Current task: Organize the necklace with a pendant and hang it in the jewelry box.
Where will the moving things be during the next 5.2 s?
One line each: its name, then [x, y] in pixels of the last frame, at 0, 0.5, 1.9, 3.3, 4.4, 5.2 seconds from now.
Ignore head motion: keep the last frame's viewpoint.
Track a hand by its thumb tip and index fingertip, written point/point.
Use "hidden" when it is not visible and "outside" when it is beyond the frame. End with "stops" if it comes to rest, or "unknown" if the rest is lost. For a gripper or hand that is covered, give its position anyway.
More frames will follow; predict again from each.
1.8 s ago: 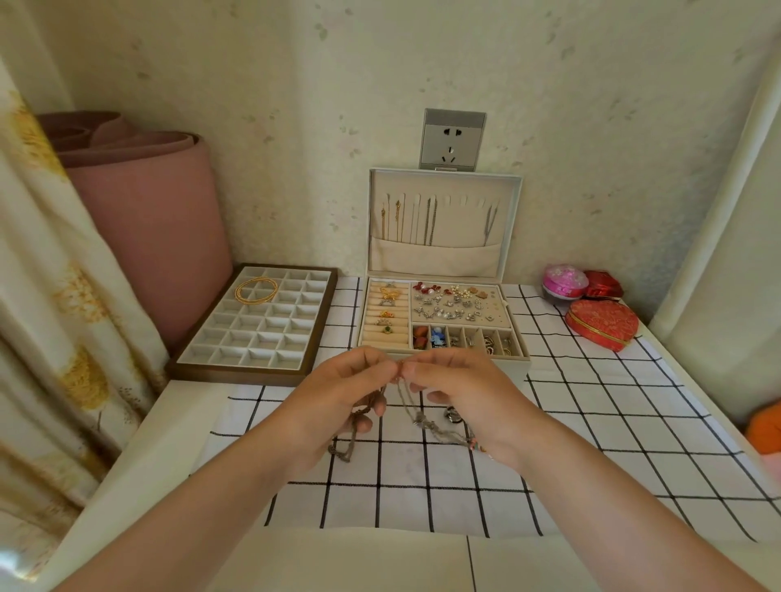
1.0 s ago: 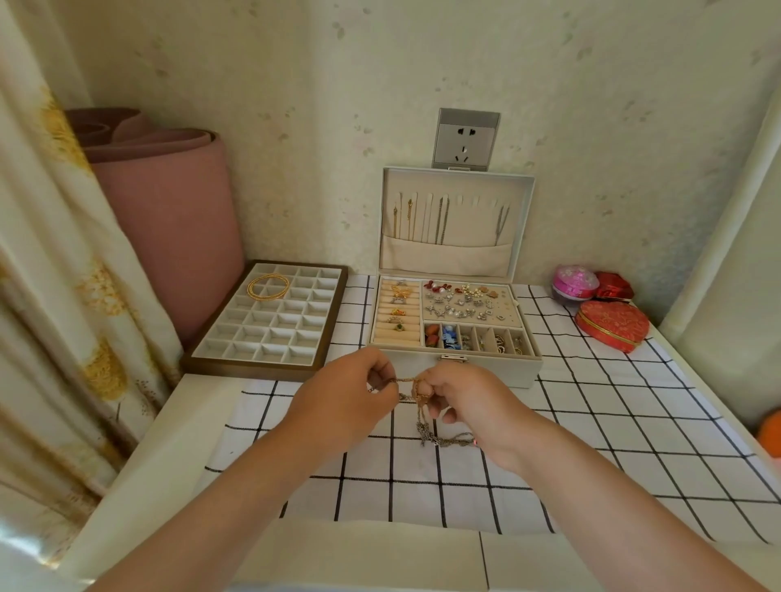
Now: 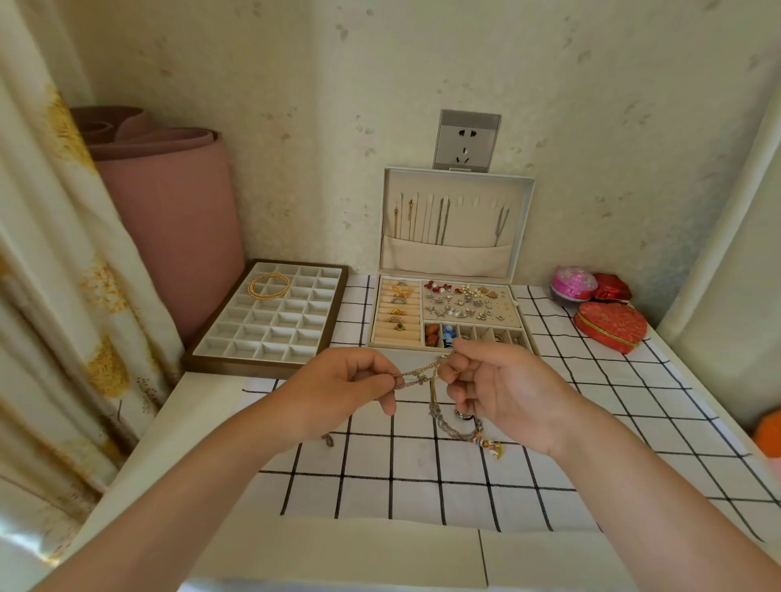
tangled necklace chains with pendants: [434, 403] [433, 403] [378, 393] [408, 403] [353, 443] [365, 431]
left hand: [387, 376]/[402, 384] [385, 374]/[393, 386] [348, 382]/[350, 394] [354, 370]/[359, 381] [296, 443]/[298, 437] [355, 415]/[358, 422]
right hand: [450, 344]/[460, 367] [447, 343]/[442, 355] [384, 386]/[404, 329] [410, 357]/[399, 370] [395, 430]/[384, 427] [368, 436]/[363, 434]

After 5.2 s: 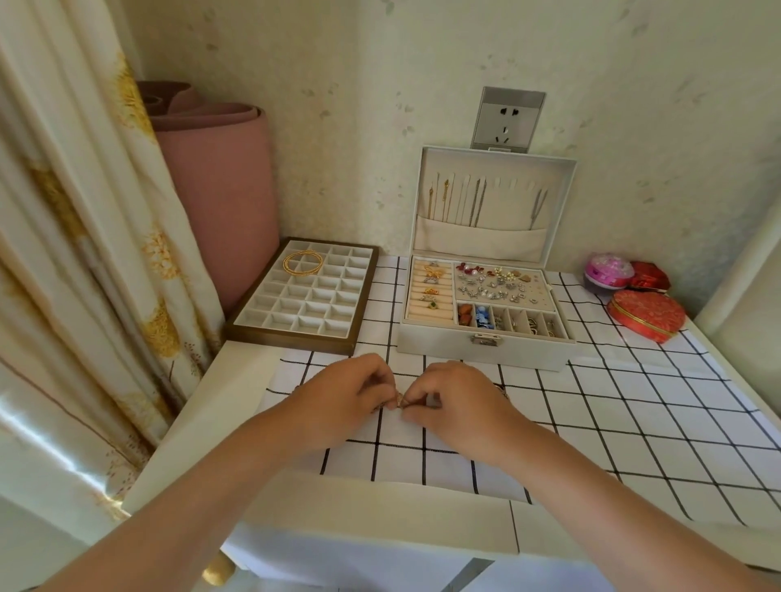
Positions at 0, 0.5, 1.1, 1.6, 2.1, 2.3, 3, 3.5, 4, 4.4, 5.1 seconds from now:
tangled necklace chains with pendants: [399, 403] [396, 381] [404, 376] [421, 392] [437, 390] [441, 397] [452, 399] [463, 422] [468, 426] [479, 438] [507, 431]
left hand: [391, 387]/[394, 393] [389, 362]/[395, 370] [396, 369]/[396, 383] [395, 358]/[399, 370] [423, 366]/[413, 377] [424, 382]/[428, 403] [415, 378]/[423, 406] [431, 408]/[432, 441] [481, 393]/[489, 397] [462, 407]/[471, 417] [506, 389]/[495, 395]
right hand: [402, 407]/[397, 406] [416, 368]/[403, 372] [401, 377]/[397, 376] [415, 379]/[414, 386] [444, 362]/[437, 373] [447, 360]/[441, 373] [452, 378]/[469, 391] [475, 375]/[481, 389] [488, 372]/[481, 402] [504, 422]/[518, 441] [538, 414]/[527, 409]

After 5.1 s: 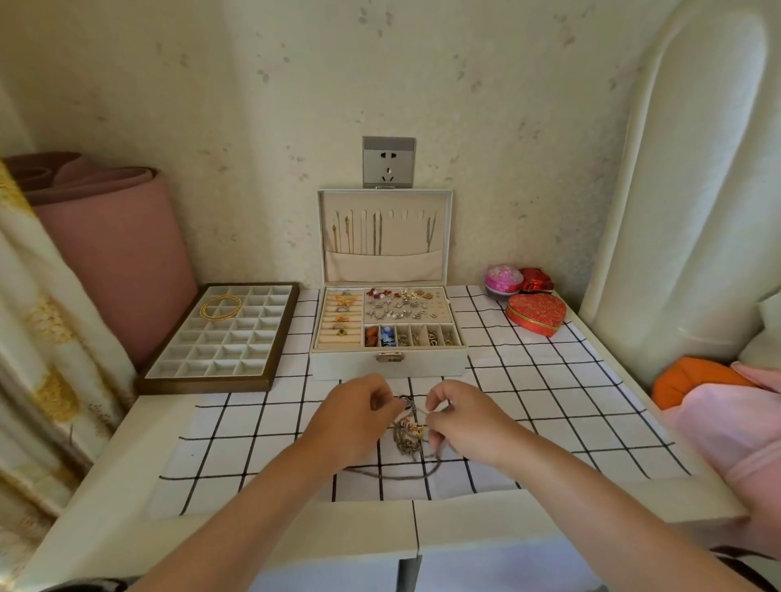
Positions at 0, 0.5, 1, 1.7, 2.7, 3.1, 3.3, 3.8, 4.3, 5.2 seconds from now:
tangled necklace chains with pendants: [408, 437] [410, 435] [410, 434] [415, 444] [440, 428] [460, 421] [457, 424] [430, 422] [406, 408] [388, 384]
left hand: [404, 399]/[394, 406] [403, 392]/[414, 388] [404, 389]/[400, 389] [415, 395]/[420, 399] [435, 415]/[438, 414] [433, 424]/[439, 409] [438, 435]/[432, 408] [390, 399]/[397, 402] [363, 392]/[355, 396] [367, 377]/[373, 386]
right hand: [434, 416]/[424, 413] [418, 399]/[402, 393] [418, 389]/[404, 382] [425, 431]/[412, 418] [460, 357]/[449, 363] [470, 375]/[479, 400] [484, 388]/[485, 406] [458, 417]/[463, 423] [460, 404]/[463, 400] [403, 380]/[399, 389]

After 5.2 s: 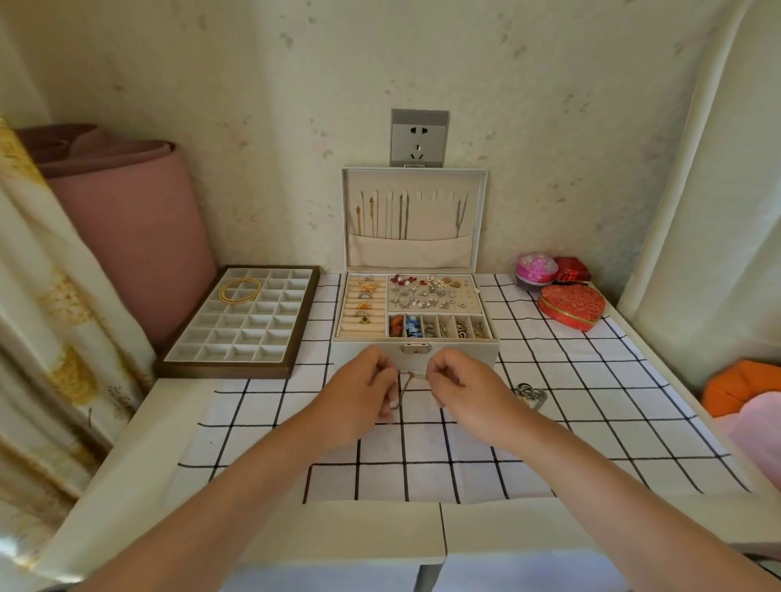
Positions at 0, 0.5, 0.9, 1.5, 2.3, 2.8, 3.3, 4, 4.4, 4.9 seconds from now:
tangled necklace chains with pendants: [415, 377] [420, 372] [416, 371] [417, 370] [418, 367] [419, 362] [422, 357] [413, 358] [417, 355] [419, 363]
left hand: [392, 369]/[399, 379] [412, 378]/[423, 381] [402, 362]/[413, 379] [409, 372]/[419, 388] [412, 367]/[416, 365] [411, 358]/[416, 360] [410, 355]/[420, 366] [406, 357]/[415, 355] stops
right hand: [431, 373]/[427, 383] [429, 356]/[422, 366] [429, 367]/[426, 369] [424, 366]/[414, 367] [418, 377]/[423, 361] [433, 359]/[437, 357] [437, 349]/[439, 351] [416, 362]/[409, 358] [423, 355]/[426, 347] [423, 358]/[413, 355]

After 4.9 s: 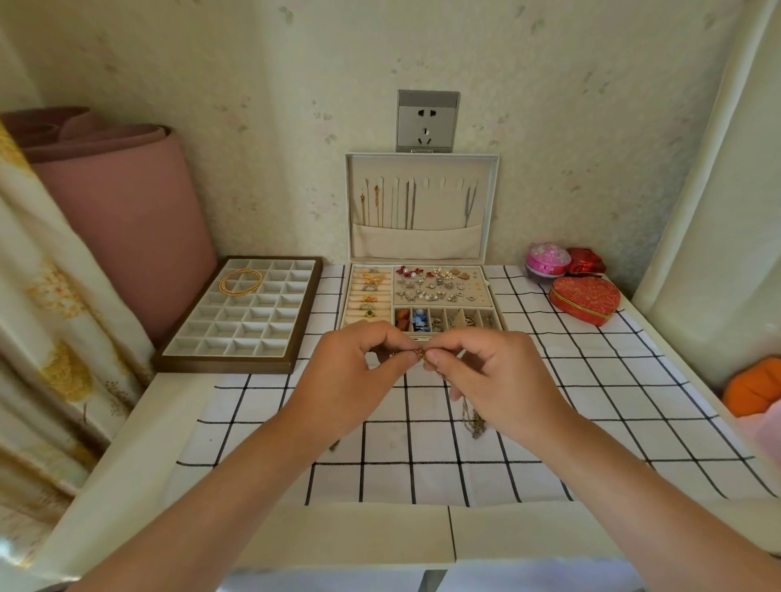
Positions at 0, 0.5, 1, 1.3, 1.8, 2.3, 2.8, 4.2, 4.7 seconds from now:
tangled necklace chains with pendants: [427, 360] [429, 400] [428, 396] [431, 396] [438, 389] [431, 381] [432, 385] [453, 423] [463, 419]
left hand: [416, 355]/[426, 349] [416, 377]/[426, 373] [414, 368]/[424, 370] [417, 371]/[427, 377] [421, 350]/[418, 342] [419, 343]/[423, 340] [423, 351]/[432, 359] [367, 381]/[378, 388] [436, 408]/[436, 405]
right hand: [431, 354]/[421, 351] [428, 370]/[431, 383] [432, 365]/[423, 362] [436, 365]/[430, 375] [435, 350]/[420, 360] [433, 347]/[426, 358] [437, 346]/[428, 357] [456, 368]/[445, 369] [485, 412]/[468, 395]

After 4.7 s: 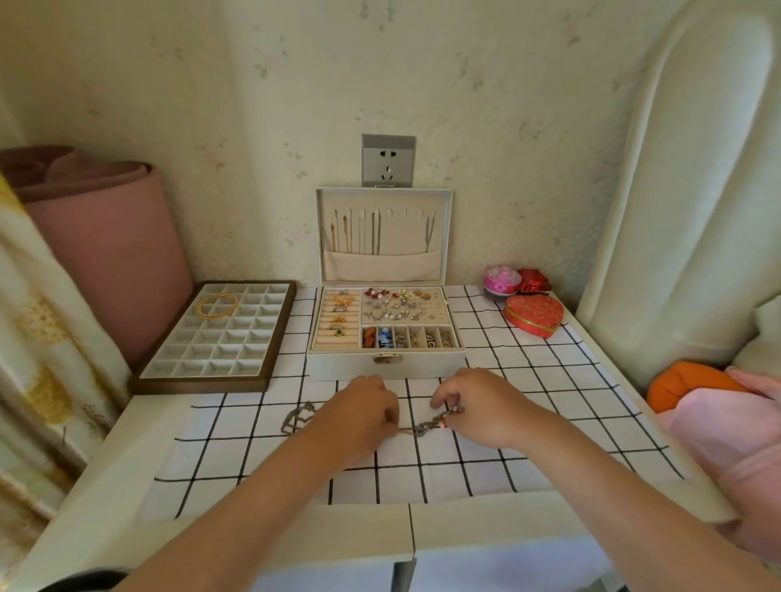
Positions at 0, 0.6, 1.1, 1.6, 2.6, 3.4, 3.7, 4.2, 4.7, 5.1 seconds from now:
tangled necklace chains with pendants: [423, 426] [392, 409] [366, 413] [381, 423] [377, 400] [369, 410] [370, 407] [364, 389] [380, 405] [390, 407]
left hand: [399, 416]/[400, 414] [365, 392]/[365, 398] [323, 389]/[321, 400] [369, 414]/[384, 401] [358, 385]/[364, 392] [367, 375]/[373, 379] [370, 367]/[375, 371] [355, 368]/[365, 368] [362, 375]/[384, 398] [393, 399]/[386, 402]
right hand: [443, 419]/[429, 404] [424, 401]/[411, 407] [421, 426]/[406, 414] [392, 408]/[396, 405] [407, 371]/[394, 383] [381, 414]/[385, 420] [384, 399]/[379, 389] [405, 393]/[395, 391] [411, 396]/[398, 403] [403, 407]/[394, 408]

